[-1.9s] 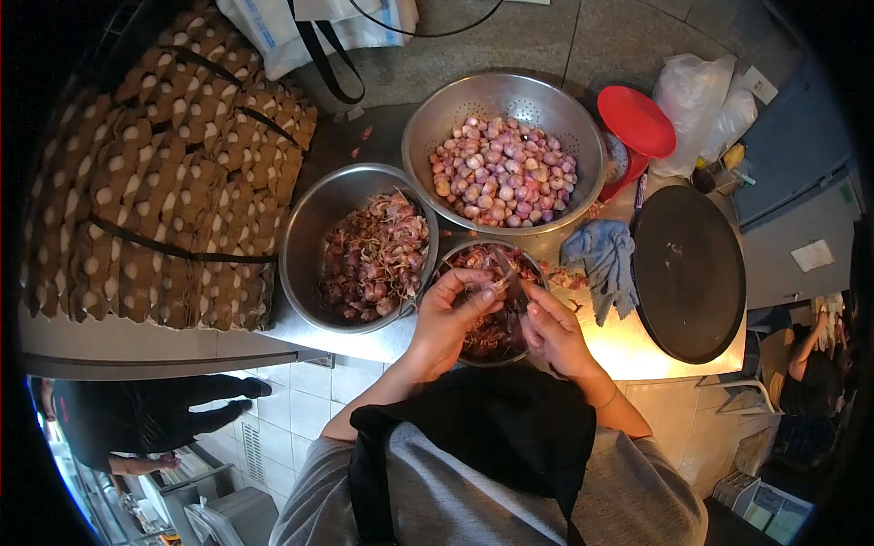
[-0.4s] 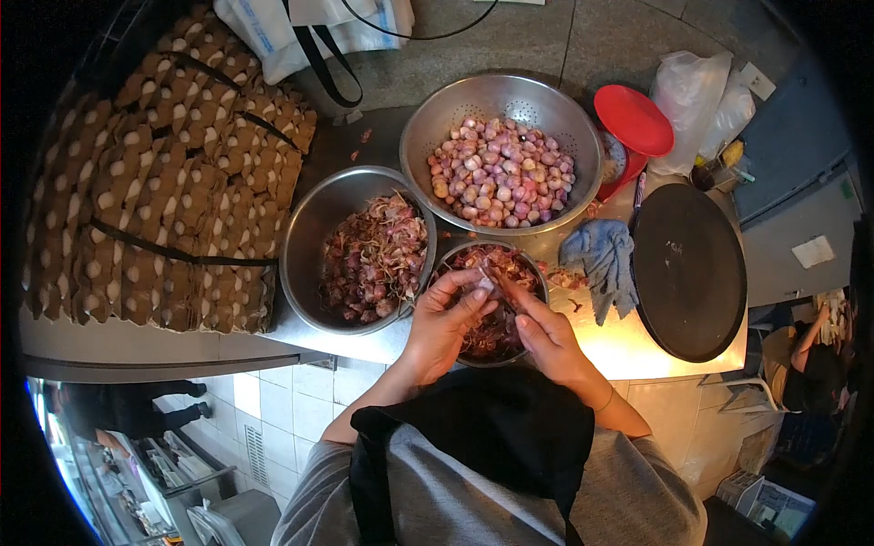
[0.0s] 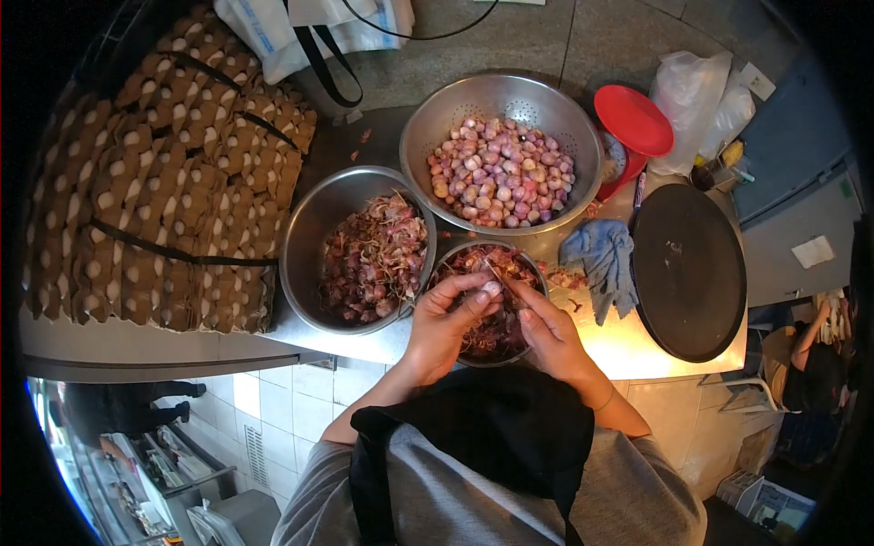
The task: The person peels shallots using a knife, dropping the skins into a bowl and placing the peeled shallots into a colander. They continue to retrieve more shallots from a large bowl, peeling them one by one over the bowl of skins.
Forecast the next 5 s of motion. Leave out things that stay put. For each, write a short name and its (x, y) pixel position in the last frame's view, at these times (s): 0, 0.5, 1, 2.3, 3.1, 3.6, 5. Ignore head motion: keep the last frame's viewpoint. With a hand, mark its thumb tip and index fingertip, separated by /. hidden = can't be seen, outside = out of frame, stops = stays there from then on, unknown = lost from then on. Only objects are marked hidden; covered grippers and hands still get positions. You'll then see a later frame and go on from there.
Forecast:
small paring knife: (503, 283) (503, 283) (512, 278) (499, 289) (504, 296) (486, 304) (508, 279)
small purple shallot: hidden hidden hidden hidden (359, 259) (469, 284) (495, 293)
left hand: (484, 296)/(487, 282) (485, 296)/(486, 282) (483, 296)/(484, 282) (356, 267)/(354, 256) (369, 261)/(364, 251) (459, 297)/(462, 267) (486, 302)/(476, 278)
right hand: (520, 317)/(511, 286) (524, 315)/(508, 288) (528, 309)/(514, 280) (514, 318)/(500, 289) (515, 318)/(501, 292) (507, 338)/(496, 301) (525, 307)/(513, 294)

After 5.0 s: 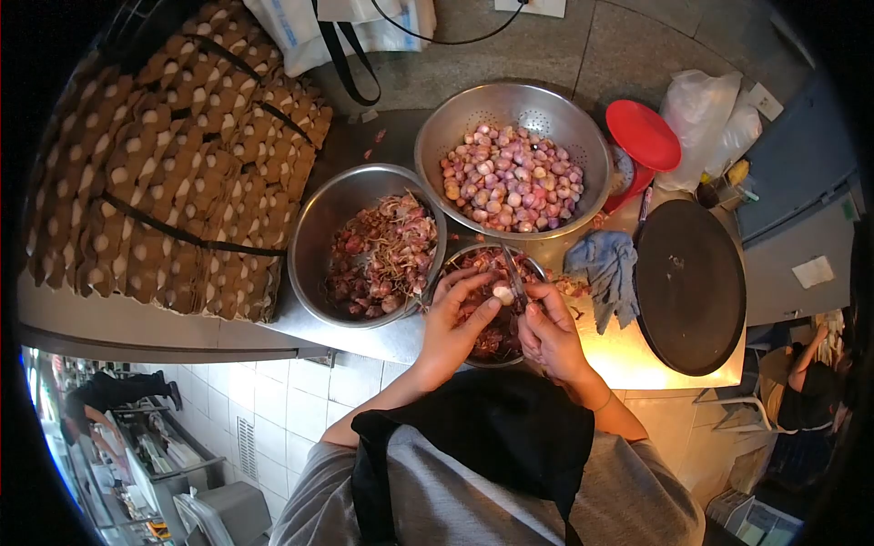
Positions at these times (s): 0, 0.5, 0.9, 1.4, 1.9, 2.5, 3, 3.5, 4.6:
small paring knife: (516, 280) (511, 279) (525, 283) (502, 296) (505, 290) (514, 289) (521, 277) (511, 290) (506, 293)
small purple shallot: (503, 293) (497, 298) (484, 287) (490, 288) (499, 297) (503, 306) (491, 291) (486, 286) (492, 294)
left hand: (493, 302)/(484, 278) (497, 304)/(504, 289) (474, 290)/(479, 265) (482, 284)/(486, 271) (501, 308)/(497, 289) (506, 315)/(501, 287) (485, 299)/(486, 282) (483, 294)/(472, 275) (493, 301)/(480, 286)
right hand: (531, 308)/(520, 294) (527, 309)/(517, 295) (537, 312)/(530, 275) (518, 332)/(507, 301) (518, 321)/(513, 298) (522, 306)/(521, 302) (534, 304)/(525, 270) (523, 329)/(518, 288) (519, 323)/(507, 296)

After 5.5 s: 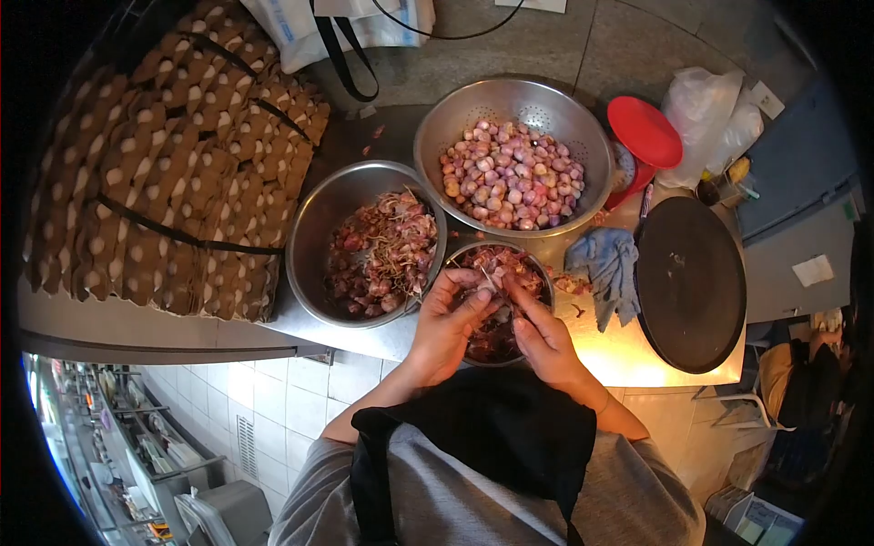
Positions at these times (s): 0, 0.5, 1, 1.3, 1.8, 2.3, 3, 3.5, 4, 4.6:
small paring knife: (501, 292) (510, 284) (512, 290) (514, 281) (507, 288) (508, 278) (526, 273) (499, 285) (523, 273) (490, 301)
right hand: (518, 322)/(510, 284) (524, 312)/(513, 285) (527, 319)/(515, 281) (530, 311)/(515, 283) (524, 317)/(510, 285) (528, 311)/(514, 282) (536, 302)/(527, 270) (517, 315)/(504, 284) (535, 300)/(526, 269) (511, 327)/(510, 282)

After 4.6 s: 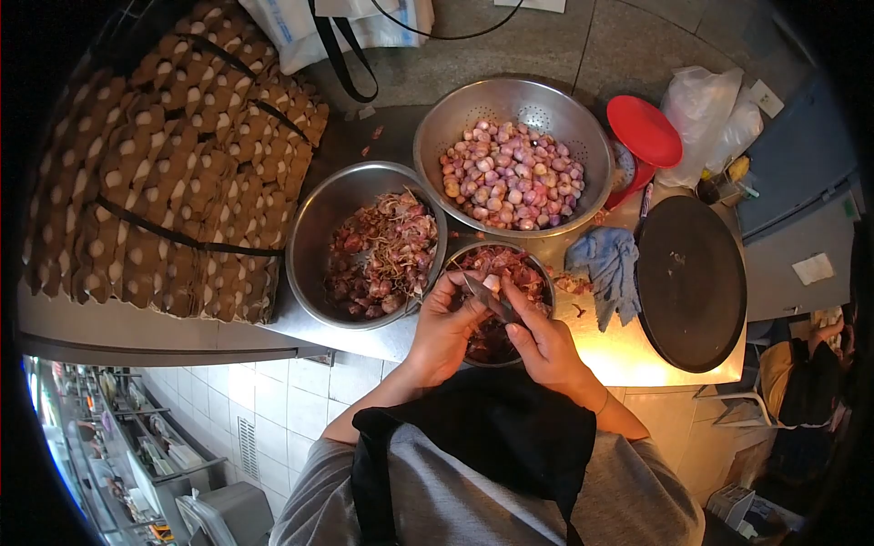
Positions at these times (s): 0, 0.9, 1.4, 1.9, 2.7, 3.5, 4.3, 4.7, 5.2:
small paring knife: (492, 302) (500, 293) (510, 282) (516, 276) (497, 281) (505, 282) (495, 304) (496, 298) (512, 276)
small purple shallot: hidden hidden hidden hidden hidden hidden (473, 274) (487, 289) (505, 299)
left hand: (482, 294)/(481, 277) (484, 297)/(483, 280) (487, 299)/(488, 279) (470, 288)/(483, 272) (484, 186)/(481, 147) (354, 244)/(346, 233) (464, 282)/(466, 266) (481, 297)/(479, 284) (481, 295)/(486, 285)
right hand: (513, 328)/(511, 282) (518, 322)/(511, 286) (524, 311)/(518, 283) (531, 306)/(526, 273) (520, 315)/(512, 283) (520, 310)/(512, 284) (519, 336)/(513, 297) (514, 329)/(509, 288) (529, 305)/(520, 295)

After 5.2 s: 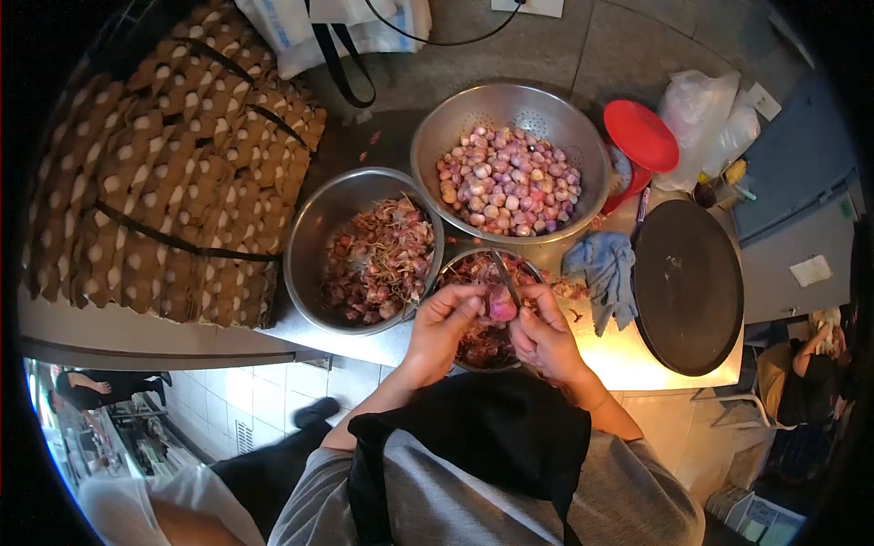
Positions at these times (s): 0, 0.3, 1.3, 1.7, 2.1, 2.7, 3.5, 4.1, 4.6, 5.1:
small paring knife: (508, 283) (511, 282) (495, 295) (499, 287) (516, 282) (496, 292) (519, 276) (492, 297) (489, 299) (518, 279)
small purple shallot: (501, 306) (506, 301) (480, 297) (484, 296) (472, 286) (481, 294) (476, 284) (478, 294) (476, 295) (492, 298)
left hand: (478, 302)/(482, 292) (490, 315)/(477, 290) (483, 306)/(472, 287) (484, 308)/(472, 290) (474, 297)/(469, 272) (484, 306)/(470, 290) (474, 293)/(473, 272) (481, 305)/(473, 289) (482, 307)/(472, 291) (487, 311)/(481, 288)
right hand: (525, 312)/(516, 302) (525, 310)/(525, 289) (514, 328)/(503, 297) (518, 318)/(507, 295) (527, 312)/(519, 283) (514, 325)/(507, 290) (532, 308)/(527, 277) (513, 326)/(505, 293) (512, 327)/(506, 291) (532, 305)/(523, 281)

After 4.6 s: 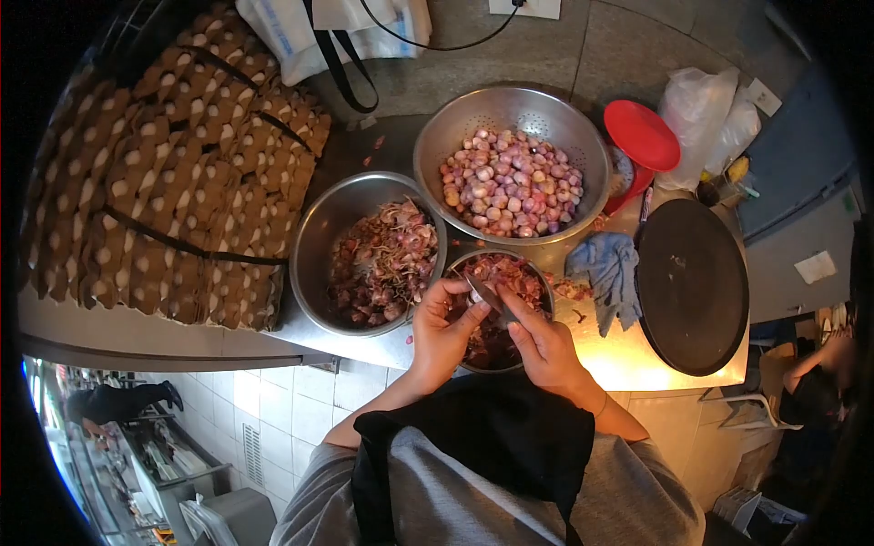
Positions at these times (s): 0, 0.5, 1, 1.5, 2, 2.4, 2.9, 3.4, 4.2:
small paring knife: (490, 299) (520, 279) (494, 296) (501, 289) (516, 282) (496, 295) (522, 282) (500, 286) (506, 306)
left hand: (484, 307)/(473, 291) (488, 311)/(482, 288) (484, 306)/(475, 288) (486, 304)/(473, 288) (489, 313)/(481, 292) (485, 305)/(482, 286) (485, 304)/(481, 284) (485, 309)/(476, 288) (494, 315)/(491, 272)
right hand: (513, 327)/(507, 291) (533, 305)/(524, 281) (517, 326)/(511, 287) (519, 322)/(510, 288) (529, 306)/(520, 277) (523, 326)/(510, 291) (536, 314)/(526, 280) (524, 323)/(507, 293) (523, 326)/(507, 293)

